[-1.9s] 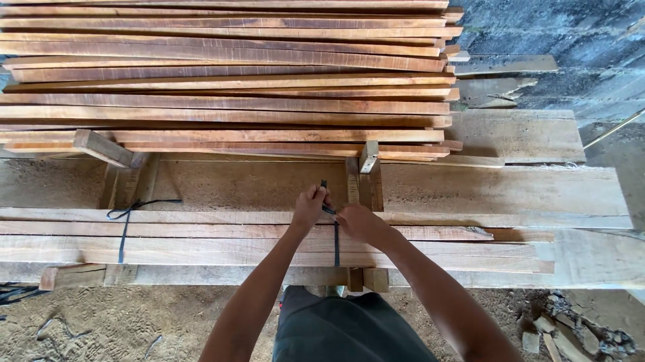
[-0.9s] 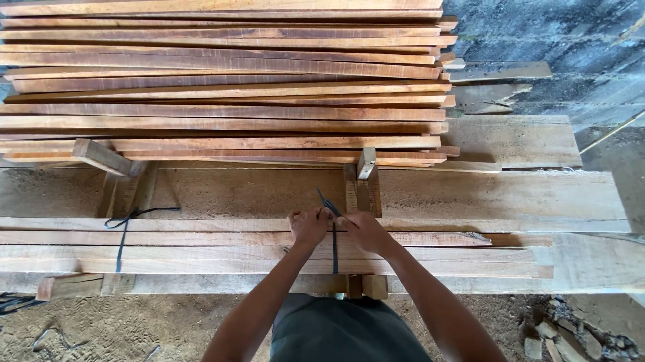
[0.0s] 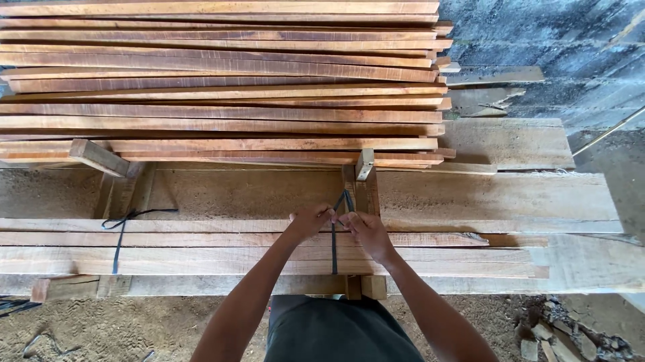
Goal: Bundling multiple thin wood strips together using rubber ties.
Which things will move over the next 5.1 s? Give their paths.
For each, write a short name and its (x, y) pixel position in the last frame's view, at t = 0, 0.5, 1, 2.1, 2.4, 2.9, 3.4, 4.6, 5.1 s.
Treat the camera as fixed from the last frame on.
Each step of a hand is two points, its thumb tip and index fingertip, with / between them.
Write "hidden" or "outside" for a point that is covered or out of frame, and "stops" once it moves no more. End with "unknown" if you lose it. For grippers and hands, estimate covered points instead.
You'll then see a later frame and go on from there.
left hand: (331, 211)/(334, 215) (332, 217)/(336, 221) (333, 221)/(332, 220) (332, 212)/(329, 212) (330, 215)/(327, 215) (325, 220)/(315, 210) (328, 220)/(315, 219) (335, 221)/(327, 220) (332, 218)/(323, 219)
right hand: (352, 213)/(341, 222) (348, 206)/(340, 223) (324, 186)/(330, 209) (333, 217)/(331, 208) (333, 217)/(330, 211) (331, 221)/(332, 213) (332, 219)/(331, 216) (332, 214)/(333, 223) (334, 212)/(336, 219)

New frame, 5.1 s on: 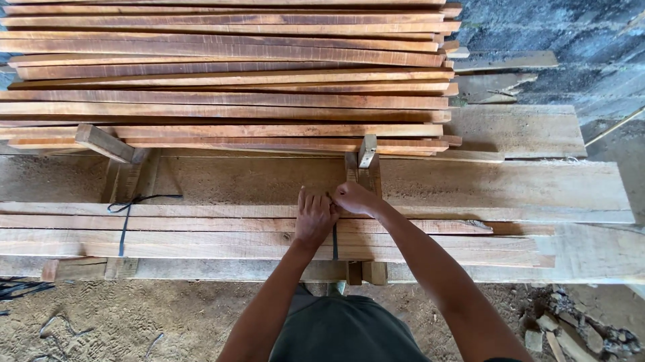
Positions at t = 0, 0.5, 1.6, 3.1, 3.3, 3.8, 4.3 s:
black rubber tie: (336, 224) (338, 216) (333, 221) (343, 258) hidden hidden hidden
left hand: (335, 205)/(326, 206) (333, 213)/(328, 214) (338, 206)/(328, 215) (278, 227)/(277, 209) (245, 232)/(244, 207) (173, 238)/(166, 211) (183, 261)/(166, 213)
right hand: (337, 200)/(339, 207) (342, 194)/(339, 196) (326, 181)/(325, 188) (318, 193)/(331, 188) (316, 207)/(323, 192) (315, 226)/(324, 203) (306, 238)/(316, 213)

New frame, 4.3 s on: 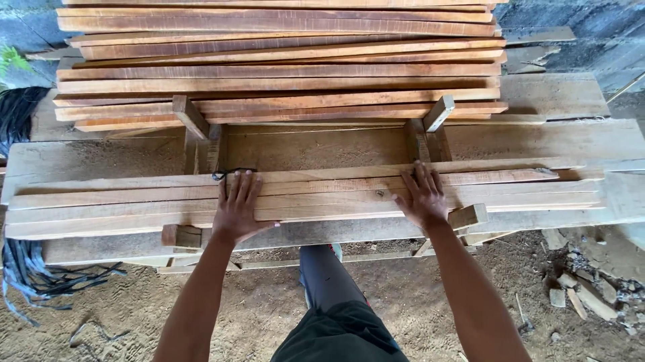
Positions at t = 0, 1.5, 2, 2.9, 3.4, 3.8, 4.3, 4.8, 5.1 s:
bundle of pale wood strips: (324, 195) (316, 190) (315, 175) (312, 160) (315, 168) (313, 164) stops
left hand: (277, 226)/(261, 180) (248, 216)/(268, 182) (241, 200)/(260, 163) (249, 173)/(230, 151) (255, 178)/(231, 155) (254, 179)/(233, 153) (253, 179)/(233, 153) (254, 180)/(232, 153) (261, 181)/(245, 150)
right hand: (394, 195)/(401, 172) (395, 219)/(387, 179) (404, 196)/(389, 158) (377, 168)/(391, 137) (381, 175)/(398, 143) (379, 174)/(396, 142) (385, 176)/(400, 149) (382, 176)/(398, 148) (379, 176)/(396, 149)

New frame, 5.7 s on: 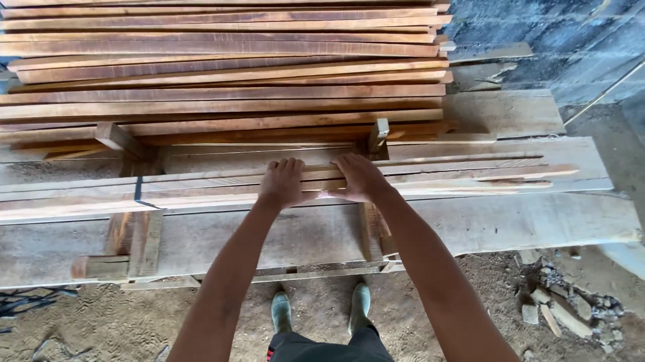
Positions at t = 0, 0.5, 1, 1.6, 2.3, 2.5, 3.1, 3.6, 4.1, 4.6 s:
left hand: (314, 195)/(299, 167) (316, 193)/(299, 166) (311, 194)/(297, 168) (311, 194)/(296, 167) (322, 196)/(305, 171) (320, 197)/(308, 167) (216, 201)/(191, 175) (205, 201)/(178, 180) stops
right hand: (329, 196)/(336, 165) (455, 189)/(458, 154) (449, 188)/(455, 155) (447, 185)/(456, 154) (407, 195)/(408, 163) (352, 199)/(357, 163) (321, 197)/(331, 167) (313, 197)/(322, 164) stops

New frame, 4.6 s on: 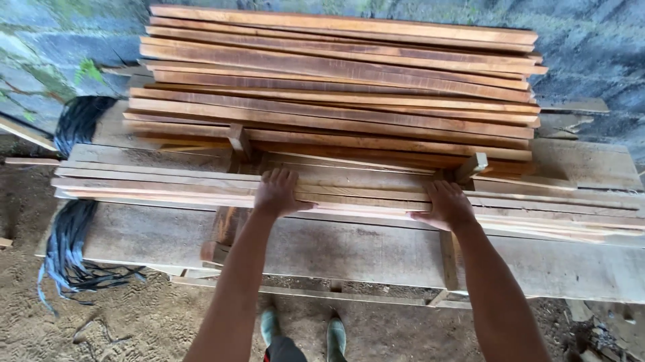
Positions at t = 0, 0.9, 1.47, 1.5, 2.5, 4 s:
bundle of pale wood strips: (358, 202) (366, 202) (357, 197) (358, 196) (356, 195) (322, 199)
black rubber tie: hidden (443, 204) (432, 195) (433, 195) (434, 197) hidden
left hand: (310, 205)/(292, 177) (220, 201)/(213, 166) (196, 197)/(178, 171) (196, 197)/(179, 171) (190, 202)/(176, 166) (96, 166)/(106, 164)
right hand: (411, 215)/(424, 187) (330, 206)/(346, 183) (329, 203)/(346, 181) (329, 203)/(347, 181) (328, 204)/(342, 180) (207, 201)/(225, 174)

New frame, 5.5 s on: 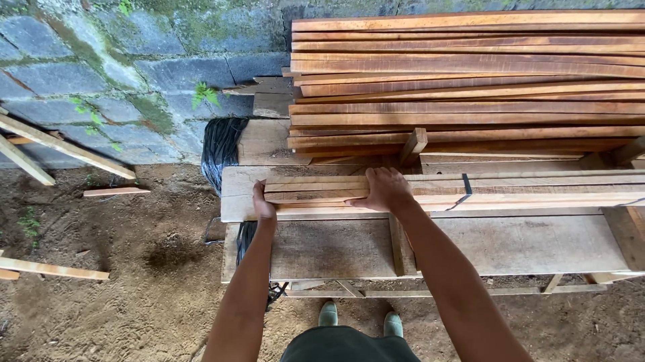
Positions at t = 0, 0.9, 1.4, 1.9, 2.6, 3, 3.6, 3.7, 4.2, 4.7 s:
bundle of pale wood strips: (564, 188) (564, 194) (574, 196) (568, 190) (561, 193) (564, 190) (553, 195) (551, 194) (546, 197) (540, 193)
left hand: (257, 181)/(269, 177) (346, 181)/(338, 175) (353, 178)/(342, 174) (419, 180)/(401, 172) (473, 204)/(478, 174) (477, 208)/(482, 177) (508, 210)/(518, 174) (510, 211)/(519, 174) (501, 211)/(506, 182) (496, 210)/(504, 180)
right hand: (352, 207)/(372, 183) (365, 209)/(370, 176) (498, 210)/(501, 174) (498, 205)/(504, 170) (497, 206)/(503, 174) (500, 209)/(503, 174) (595, 207)/(596, 173) (591, 208)/(593, 175) (585, 209)/(590, 176) (583, 208)/(592, 179)

